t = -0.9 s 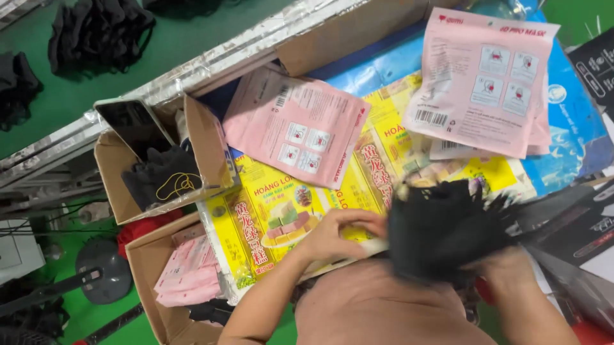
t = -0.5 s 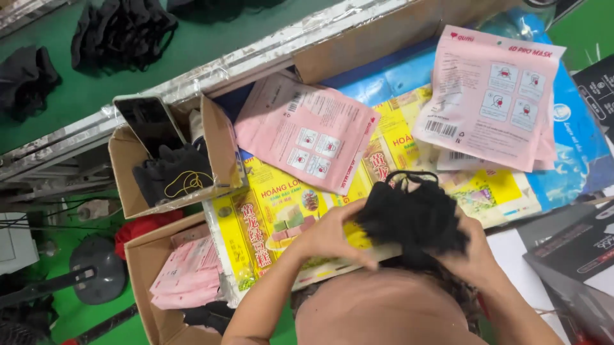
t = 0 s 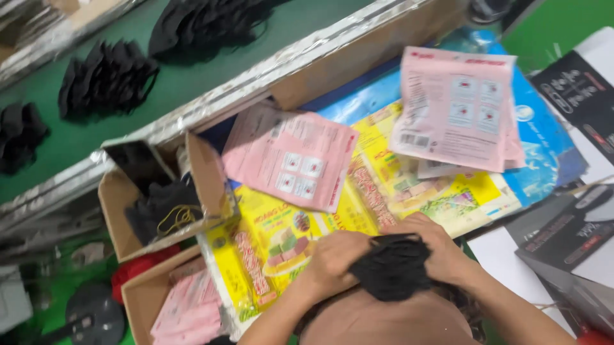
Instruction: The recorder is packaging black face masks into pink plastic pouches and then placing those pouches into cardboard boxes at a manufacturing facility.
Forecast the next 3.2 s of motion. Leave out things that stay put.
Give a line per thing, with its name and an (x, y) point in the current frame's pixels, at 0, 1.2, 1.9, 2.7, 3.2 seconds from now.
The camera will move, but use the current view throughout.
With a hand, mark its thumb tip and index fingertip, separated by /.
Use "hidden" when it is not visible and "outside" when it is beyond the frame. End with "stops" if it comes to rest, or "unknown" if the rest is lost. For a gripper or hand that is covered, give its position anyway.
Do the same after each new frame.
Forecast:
bunch of black face masks: (391, 266) (389, 199) hidden hidden hidden
pink plastic pouch: (299, 160) (316, 182) (407, 277) (406, 266) (437, 142)
left hand: (361, 258)/(369, 239) (352, 225)/(344, 219) (413, 277)/(405, 245) (394, 253)/(391, 241) (399, 111)/(392, 102)
right hand: (397, 249)/(385, 223) (365, 222)/(363, 201) (411, 275)/(406, 260) (438, 278)/(443, 278) (477, 197)/(499, 142)

